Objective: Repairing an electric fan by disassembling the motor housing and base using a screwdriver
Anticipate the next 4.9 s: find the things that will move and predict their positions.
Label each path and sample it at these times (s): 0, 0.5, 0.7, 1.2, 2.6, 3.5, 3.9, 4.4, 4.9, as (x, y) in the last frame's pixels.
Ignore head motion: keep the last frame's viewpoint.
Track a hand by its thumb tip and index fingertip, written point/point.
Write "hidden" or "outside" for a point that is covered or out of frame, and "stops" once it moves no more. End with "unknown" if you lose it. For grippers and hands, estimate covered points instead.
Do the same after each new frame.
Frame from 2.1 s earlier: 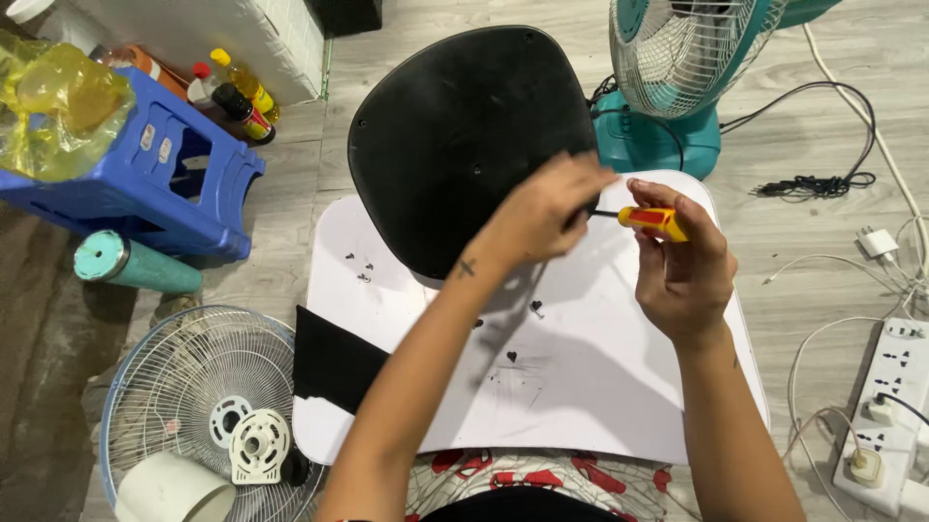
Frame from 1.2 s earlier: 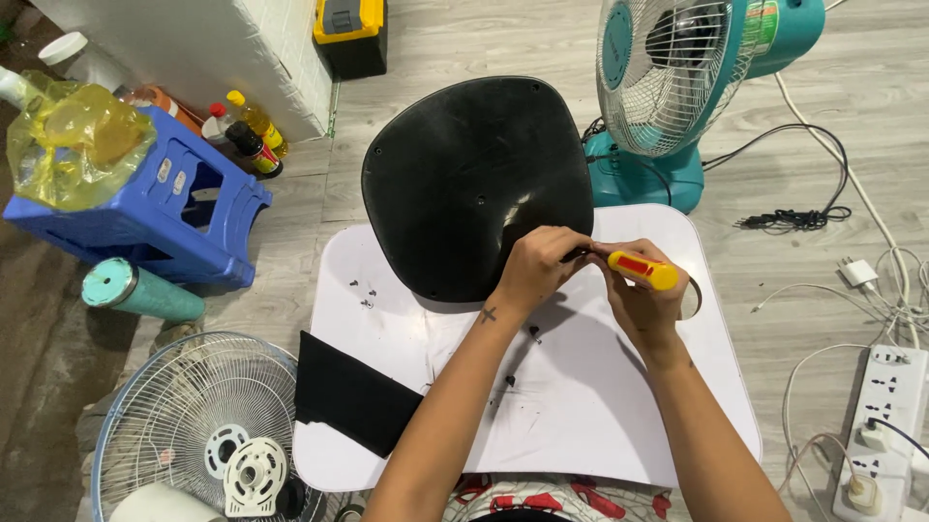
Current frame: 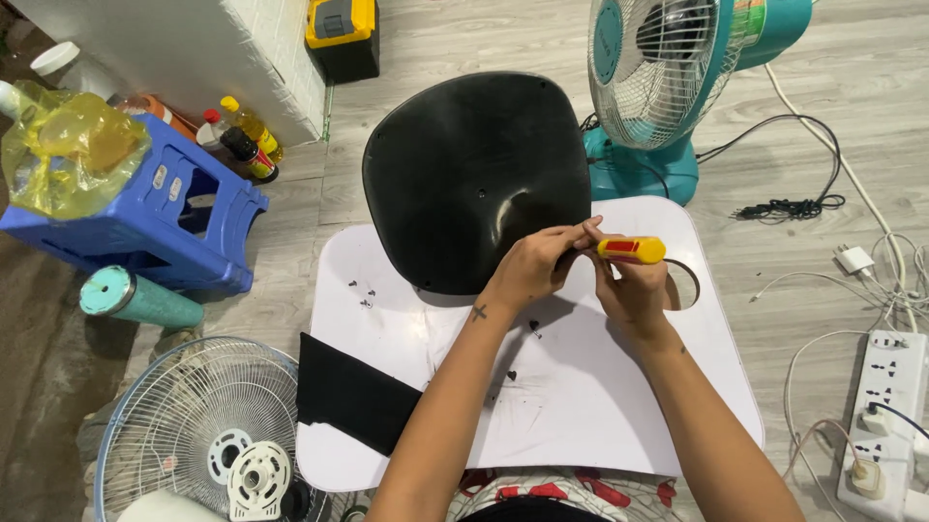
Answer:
yellow and red screwdriver: (618, 249) (613, 263) (597, 255) (615, 256) (711, 214) (624, 216) (471, 125) (368, 123) (343, 162)
black fan base: (476, 184) (467, 182) (473, 180) (464, 180) (460, 182) (460, 182) (474, 186) (493, 193) (495, 193)
left hand: (577, 248)/(595, 217) (579, 246)/(577, 225) (575, 246)/(593, 206) (580, 251)/(588, 213) (563, 254)/(558, 248) (366, 212)/(349, 180) (319, 129)/(359, 120) (356, 137)/(384, 128) (359, 138)/(389, 129)
right hand: (588, 244)/(586, 242) (572, 247)/(578, 245) (578, 240)/(571, 240) (582, 243)/(574, 242) (644, 228)/(656, 199) (572, 225)/(641, 163) (433, 141)/(441, 108) (336, 142)/(335, 106) (336, 154)/(323, 126)

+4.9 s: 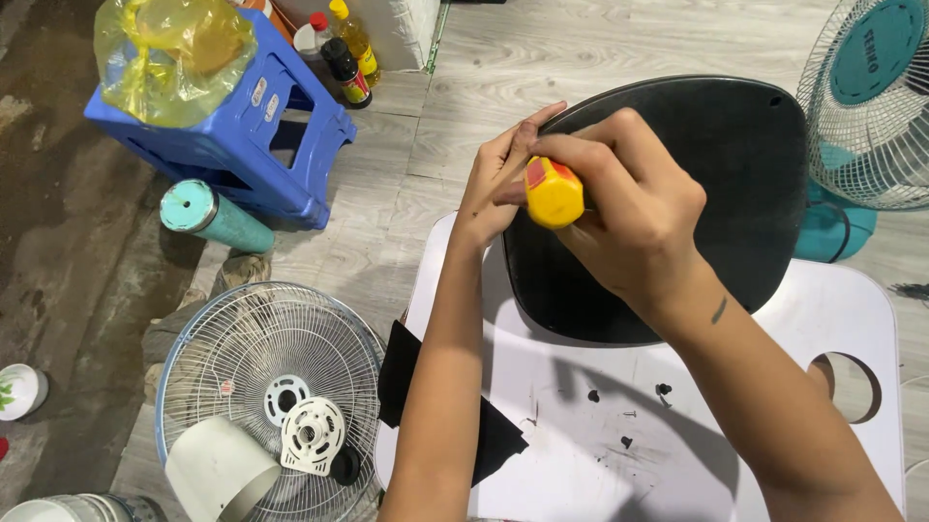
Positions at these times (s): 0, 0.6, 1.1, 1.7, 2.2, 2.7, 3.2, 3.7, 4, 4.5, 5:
yellow and red screwdriver: (549, 186) (568, 203) (566, 176) (558, 201) (557, 208) (580, 165) (605, 199) (583, 199) (577, 149) (569, 195) (582, 169)
left hand: (534, 127)/(565, 113) (539, 142)/(561, 113) (536, 132)/(564, 117) (544, 145)/(562, 108) (532, 136)/(561, 118) (544, 165)/(557, 118) (565, 177)/(565, 143) (574, 176)/(580, 139) (541, 156)/(553, 154) (567, 167)/(555, 141) (542, 167)/(547, 151)
right hand: (533, 167)/(541, 134) (584, 210)/(515, 141) (505, 208)/(532, 181) (538, 219)/(523, 206) (562, 232)/(501, 234) (564, 158)/(548, 133) (543, 181)/(554, 160) (552, 193)/(535, 162) (573, 173)/(563, 154) (538, 172)/(541, 155) (555, 188)/(532, 127)

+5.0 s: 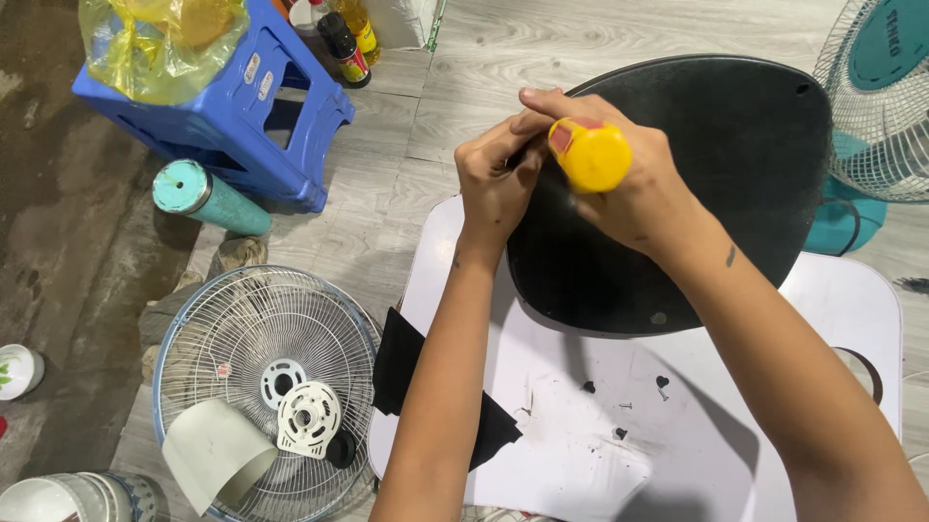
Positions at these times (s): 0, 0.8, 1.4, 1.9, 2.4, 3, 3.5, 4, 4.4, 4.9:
yellow and red screwdriver: (584, 151) (595, 136) (612, 171) (572, 174) (749, 184) (812, 286) (778, 302) (790, 302) (878, 262) outside
left hand: (543, 149)/(548, 132) (546, 146)/(541, 133) (570, 151)/(562, 101) (567, 159)/(562, 109) (576, 146)/(560, 123) (680, 254)/(686, 219) (633, 374)/(643, 347) (650, 387)/(653, 370) (654, 372)/(647, 353) (737, 84)/(756, 67)
right hand: (556, 171)/(530, 106) (551, 143)/(543, 131) (563, 173)/(547, 146) (534, 170)/(531, 128) (617, 162)/(600, 156) (719, 341)/(731, 317) (709, 343)/(715, 328) (714, 343)/(725, 326) (787, 303)/(784, 288) (898, 51)/(909, 36)

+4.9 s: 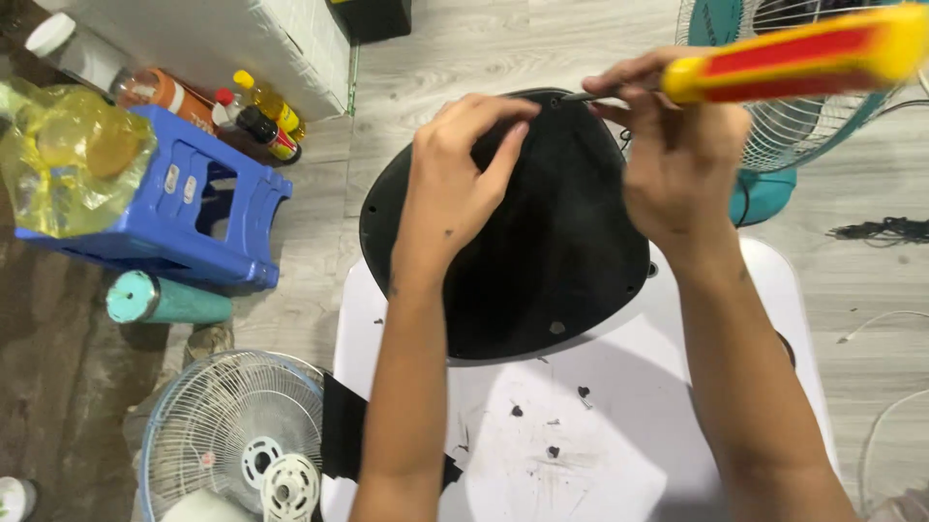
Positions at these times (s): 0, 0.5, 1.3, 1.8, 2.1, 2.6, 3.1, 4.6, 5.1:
yellow and red screwdriver: (740, 73) (621, 62) (624, 106) (643, 110) (635, 117) (621, 97) (636, 124) (655, 96) (656, 96)
left hand: (523, 131)/(533, 113) (552, 117)/(563, 66) (577, 120)/(579, 104) (571, 116)/(570, 99) (582, 120)/(580, 102) (583, 121)/(579, 105) (586, 117)/(577, 106) (585, 115)/(580, 97) (592, 122)/(611, 71)
right hand: (632, 83)/(632, 71) (565, 96)/(584, 91) (522, 120)/(625, 50) (576, 114)/(674, 15) (632, 117)/(680, 47) (566, 116)/(670, 66) (590, 132)/(620, 123) (617, 91)/(684, 80) (653, 100)/(681, 82)

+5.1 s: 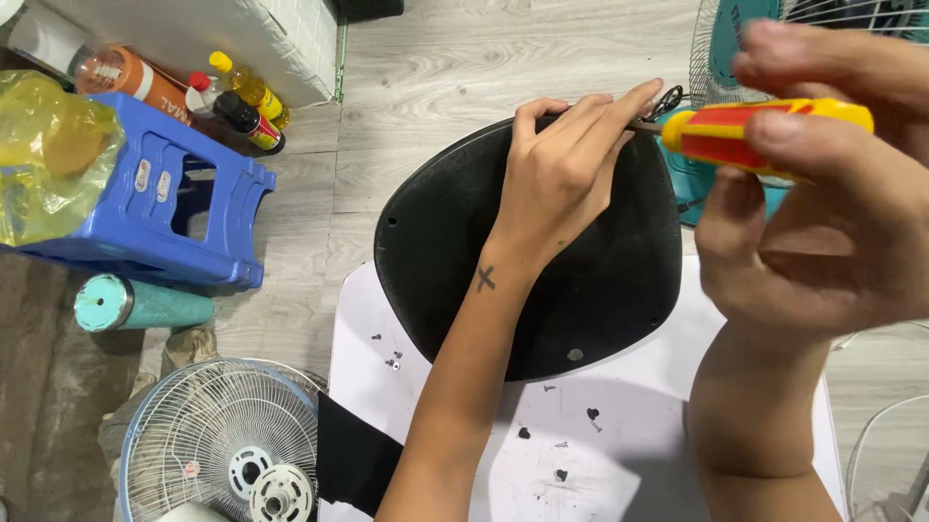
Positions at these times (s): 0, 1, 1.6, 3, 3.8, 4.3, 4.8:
yellow and red screwdriver: (733, 133) (768, 138) (740, 135) (716, 148) (696, 159) (737, 140) (755, 153)
left hand: (624, 133)/(655, 79) (642, 136)/(666, 96) (627, 134)/(634, 100) (618, 134)/(621, 110) (614, 142)/(611, 86) (629, 134)/(628, 92) (623, 131)/(630, 106)
right hand: (725, 135)/(775, 124) (775, 155)/(837, 111) (794, 137)/(851, 90) (654, 141)/(818, 95) (651, 165)/(801, 152) (721, 127)/(806, 105) (726, 161)/(850, 87)

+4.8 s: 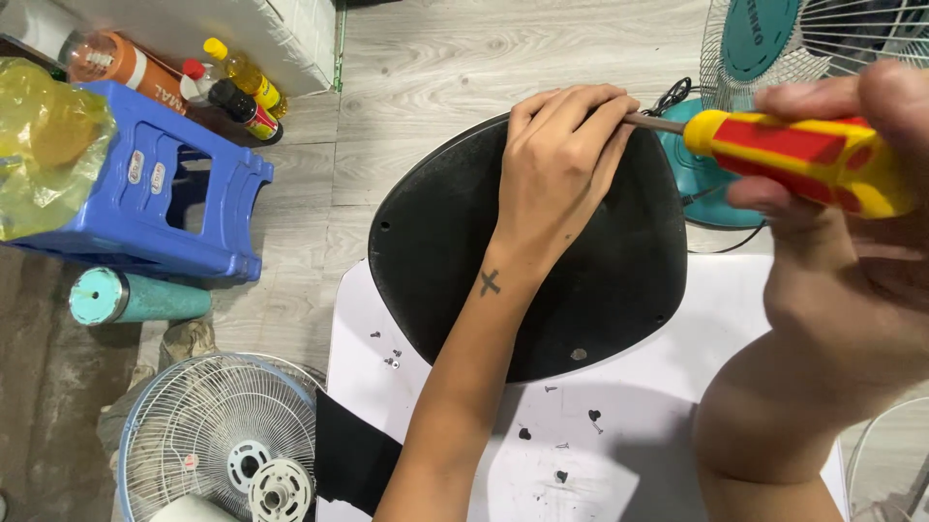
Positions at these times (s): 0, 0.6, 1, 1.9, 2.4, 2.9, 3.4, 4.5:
yellow and red screwdriver: (769, 149) (766, 137) (749, 152) (753, 159) (799, 173) (797, 146) (756, 206) outside
left hand: (627, 126)/(634, 100) (648, 128)/(666, 70) (643, 135)/(668, 96) (631, 137)/(641, 105) (628, 127)/(631, 94) (624, 122)/(625, 97) (639, 120)/(626, 96) (618, 113)/(610, 78)
right hand: (737, 158)/(875, 81) (722, 123)/(865, 90) (775, 162)/(846, 96) (829, 163)/(848, 160) (872, 199)/(852, 157) (791, 137)/(800, 132) (759, 233)/(787, 293) outside

